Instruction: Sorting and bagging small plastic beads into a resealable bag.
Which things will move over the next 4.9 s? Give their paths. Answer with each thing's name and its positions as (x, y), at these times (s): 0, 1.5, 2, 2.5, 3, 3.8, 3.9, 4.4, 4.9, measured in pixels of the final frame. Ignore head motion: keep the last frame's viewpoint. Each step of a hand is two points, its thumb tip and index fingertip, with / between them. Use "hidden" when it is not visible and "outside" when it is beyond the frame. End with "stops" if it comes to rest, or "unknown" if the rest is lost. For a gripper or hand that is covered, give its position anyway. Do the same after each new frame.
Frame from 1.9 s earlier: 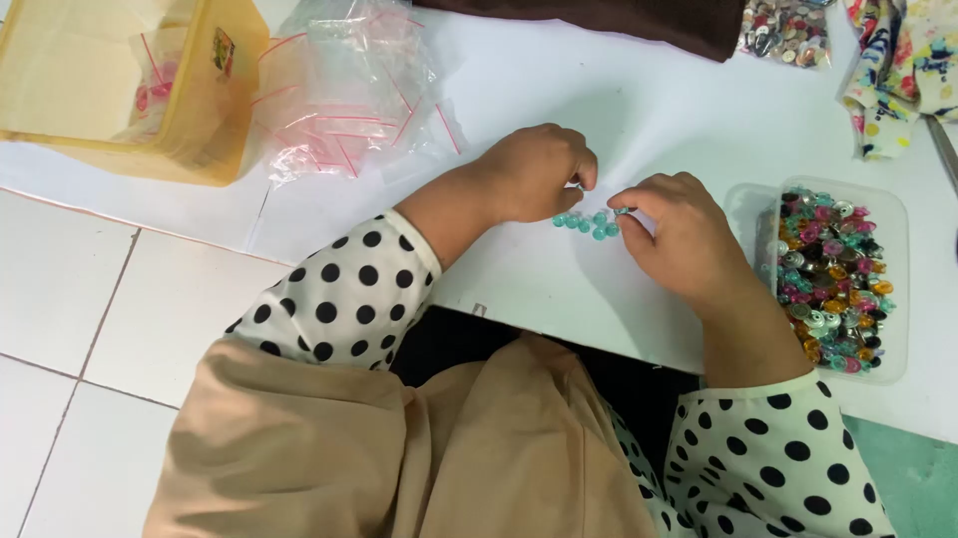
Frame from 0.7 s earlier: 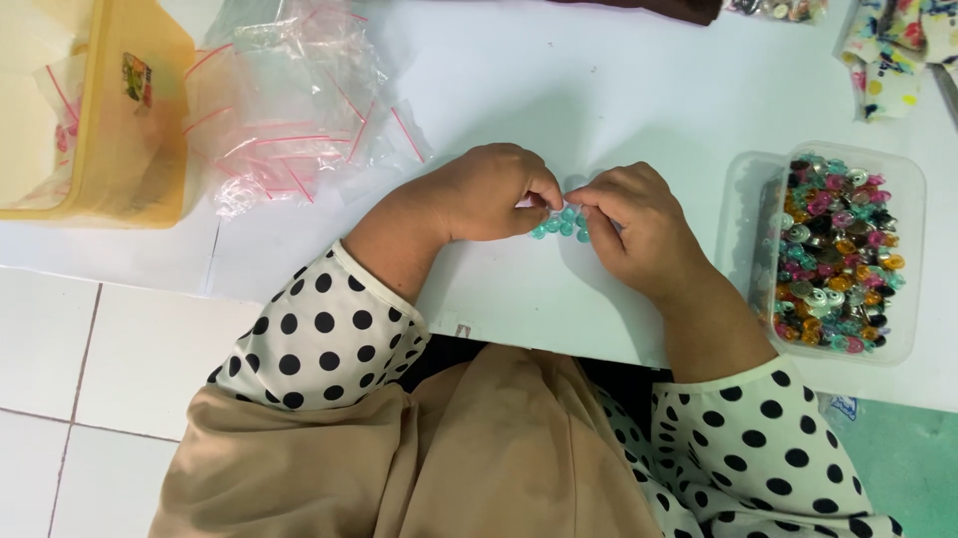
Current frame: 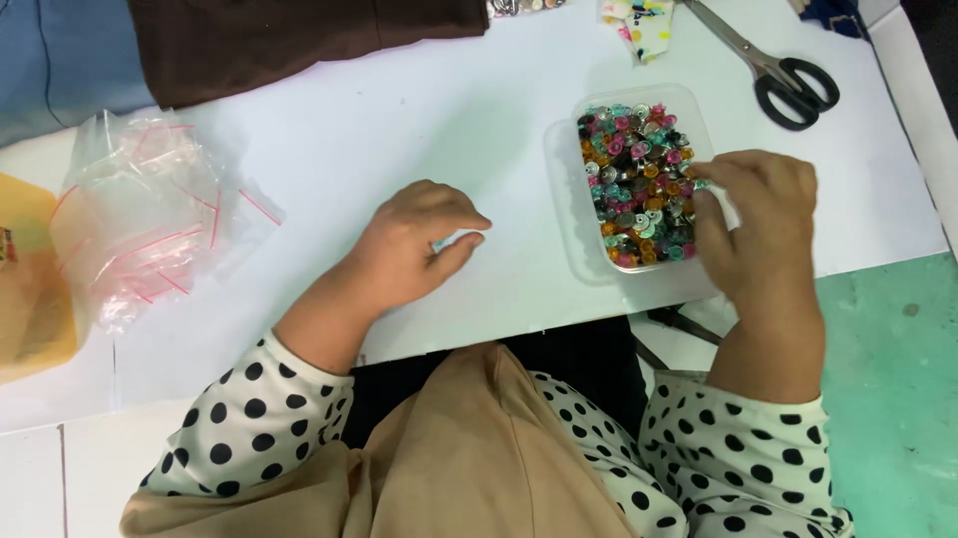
teal bead: hidden hidden (377, 167) (385, 189) (392, 209) (391, 218) (390, 216) hidden hidden
teal bead: hidden hidden (425, 217) (401, 183) (440, 209) (426, 205) (424, 204) hidden hidden
left hand: (478, 233)/(487, 227) (548, 235)/(553, 236) (374, 174)/(380, 164) (372, 197)/(372, 206) (387, 211)/(390, 206) (370, 216)/(402, 212) (364, 208)/(396, 207) (392, 196)/(411, 194) (595, 210)/(602, 206)
right hand: (703, 191)/(694, 167) (717, 192)/(704, 168) (433, 208)/(418, 200) (412, 182)/(390, 178) (447, 210)/(431, 209) (442, 193)/(402, 204) (440, 187)/(401, 201) (462, 219)/(447, 236) (723, 196)/(704, 183)

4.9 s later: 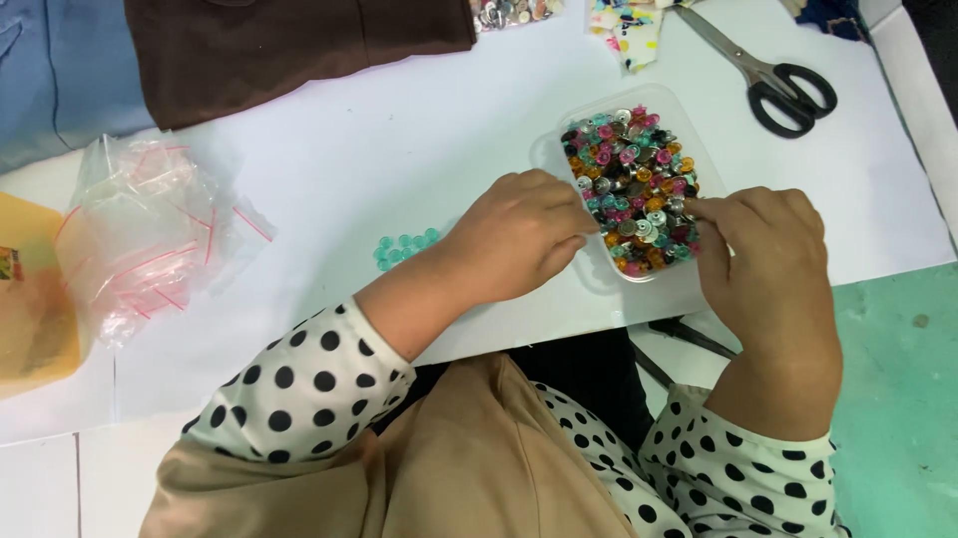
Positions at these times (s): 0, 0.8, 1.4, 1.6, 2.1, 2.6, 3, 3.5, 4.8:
cluster of teal beads: (407, 247) (407, 247) (407, 247) (407, 247) (407, 247) (407, 247) (407, 247) (400, 241) (375, 234)
teal bead: hidden hidden (435, 217) (371, 200) (350, 225) (362, 250) (379, 247) hidden hidden
teal bead: hidden hidden (612, 218) (459, 260) (396, 210) (411, 220) (417, 220) hidden hidden
left hand: (580, 236)/(586, 232) (598, 185)/(597, 198) (428, 223)/(434, 211) (364, 210)/(369, 200) (345, 227)/(345, 219) (348, 253)/(367, 236) (396, 280)/(378, 221) (400, 271)/(383, 227) (394, 264)/(375, 234)
right hand: (711, 221)/(691, 208) (633, 206)/(636, 193) (613, 213)/(613, 207) (464, 258)/(457, 249) (402, 218)/(386, 206) (416, 223)/(406, 217) (431, 211)/(410, 215) (434, 248)/(411, 221) (427, 247)/(404, 228)

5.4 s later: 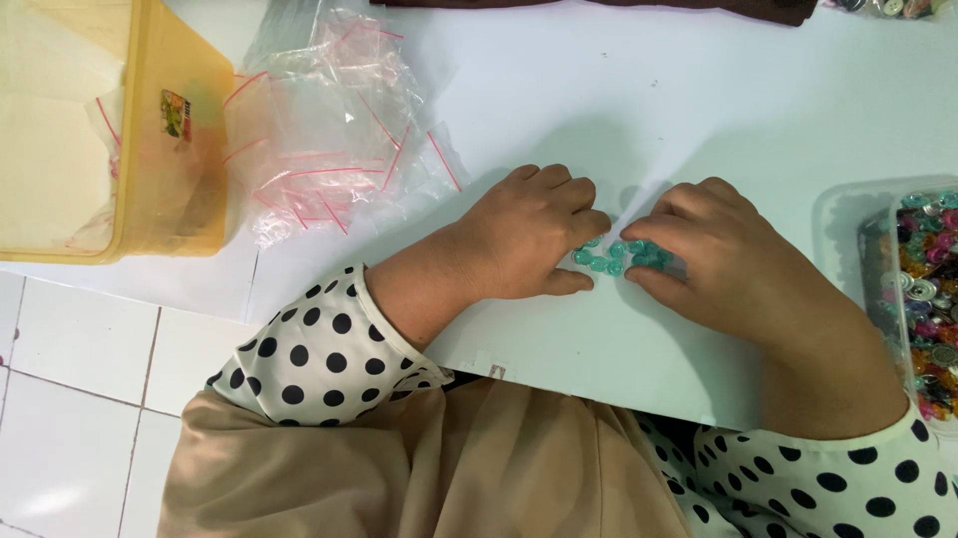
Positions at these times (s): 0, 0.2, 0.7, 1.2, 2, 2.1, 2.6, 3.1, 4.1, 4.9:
pinch of teal beads: hidden hidden hidden hidden hidden hidden (766, 196) (951, 281) hidden hidden
left hand: (581, 282)/(587, 228) (565, 287)/(585, 221) (560, 256)/(574, 226) (556, 239)/(557, 233) (613, 250)/(614, 242) (615, 250)/(623, 221) (606, 289)/(620, 230) (625, 279)/(635, 225) (590, 209)/(598, 197) (610, 249)/(614, 245)
right hand: (636, 276)/(624, 243) (647, 262)/(636, 223) (651, 244)/(646, 213) (654, 239)/(648, 210) (609, 250)/(610, 229) (623, 237)/(614, 229) (744, 186)/(770, 178) (921, 283)/(937, 253) (697, 230)/(675, 216) (666, 247)/(648, 252)

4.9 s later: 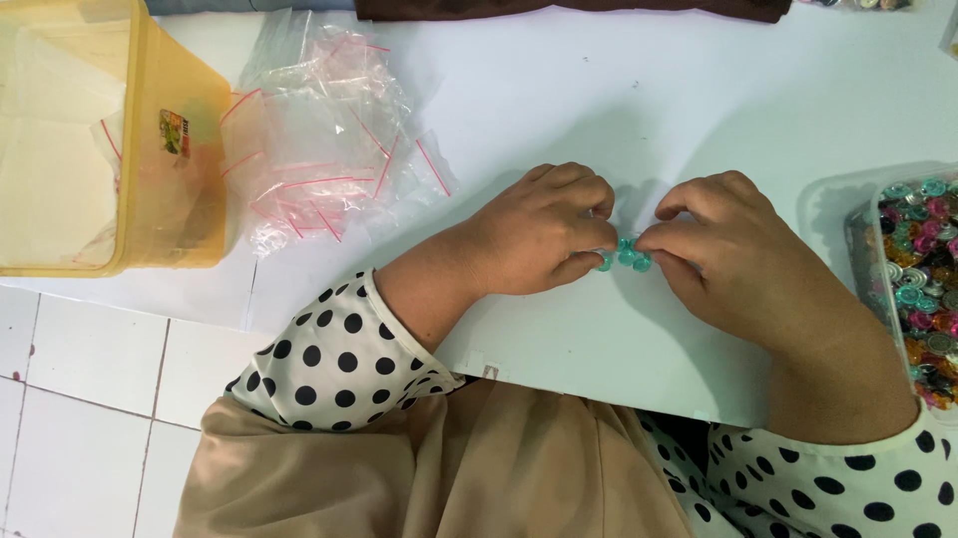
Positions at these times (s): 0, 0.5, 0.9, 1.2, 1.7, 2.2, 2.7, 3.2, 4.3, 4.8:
left hand: (602, 251)/(606, 248) (604, 268)/(620, 252) (603, 270)/(624, 252) (606, 276)/(626, 258) (571, 285)/(602, 213) (582, 272)/(588, 221) (565, 278)/(584, 217) (585, 288)/(610, 228) (568, 277)/(593, 212) (547, 383)/(557, 327)
right hand: (657, 247)/(639, 253) (677, 239)/(645, 249) (685, 238)/(654, 251) (684, 241)/(654, 256) (629, 282)/(631, 226) (604, 269)/(612, 240) (672, 218)/(644, 207) (676, 230)/(632, 235) (699, 213)/(654, 221) (661, 253)/(611, 255)

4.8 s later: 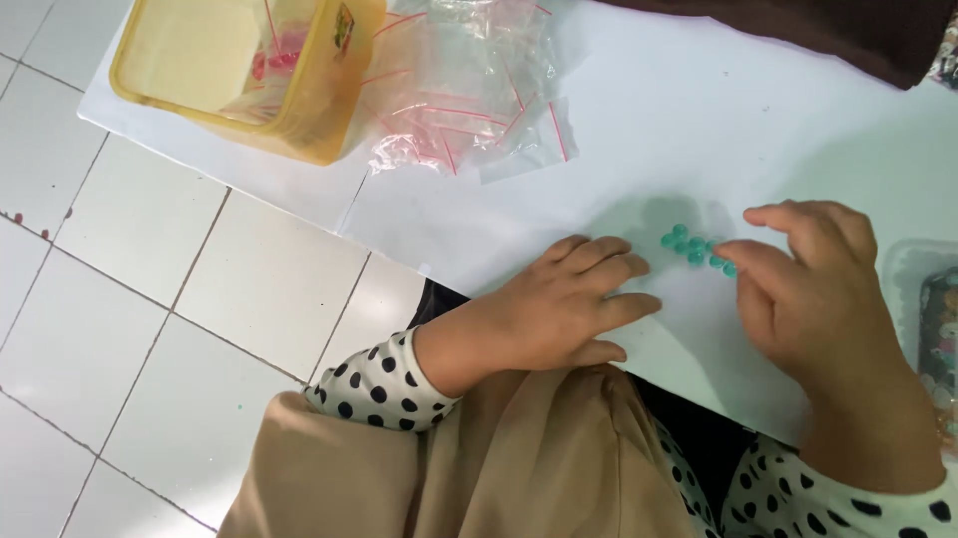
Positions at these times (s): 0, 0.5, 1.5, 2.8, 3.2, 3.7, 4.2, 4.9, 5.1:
left hand: (618, 358)/(654, 304) (590, 361)/(594, 312) (590, 363)/(595, 320) (602, 365)/(611, 324) (685, 456)/(736, 414) (774, 487)/(852, 451) (762, 484)/(864, 462) (666, 439)/(739, 393) (641, 391)/(697, 333)
right hand: (771, 261)/(723, 252) (693, 343)/(700, 325) (689, 347)/(703, 331) (744, 400)/(754, 384) (953, 471)/outside (881, 447)/(879, 439) (900, 460)/(904, 449) (769, 418)/(770, 403) (750, 365)/(746, 354)

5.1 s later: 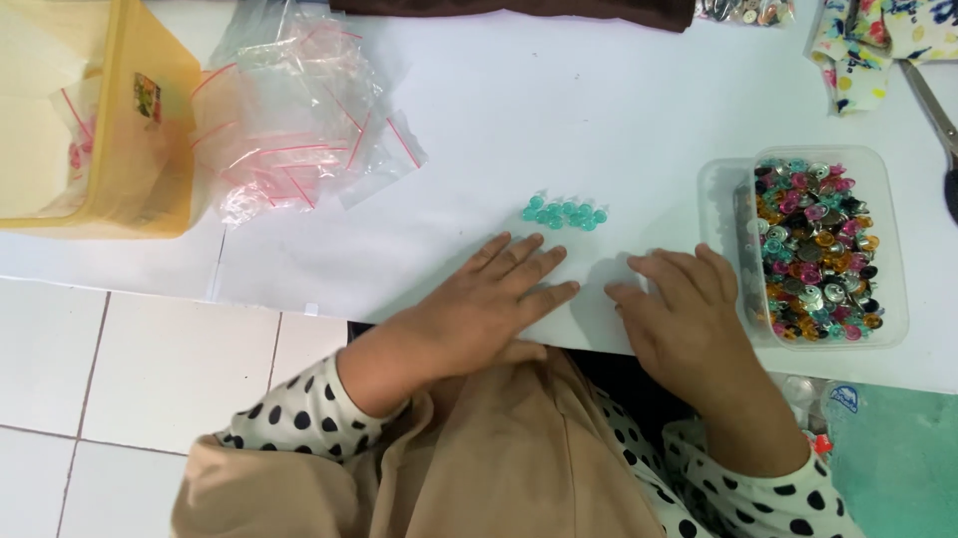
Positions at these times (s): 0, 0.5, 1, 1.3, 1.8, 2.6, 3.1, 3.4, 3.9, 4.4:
left hand: (544, 353)/(571, 285) (542, 195)/(565, 178) (522, 205)/(546, 210) (519, 195)/(542, 203) (517, 189)/(546, 194) (533, 209)/(540, 205) (536, 234)/(552, 201) (537, 230)/(549, 207) (540, 242)/(559, 210) (542, 246)/(563, 207)
right hand: (623, 299)/(616, 290) (619, 193)/(590, 200) (624, 197)/(591, 208) (631, 199)/(593, 205) (636, 196)/(598, 192) (619, 209)/(582, 208) (627, 206)/(586, 196) (594, 217)/(583, 205) (587, 216)/(579, 197) (578, 226)/(581, 196)

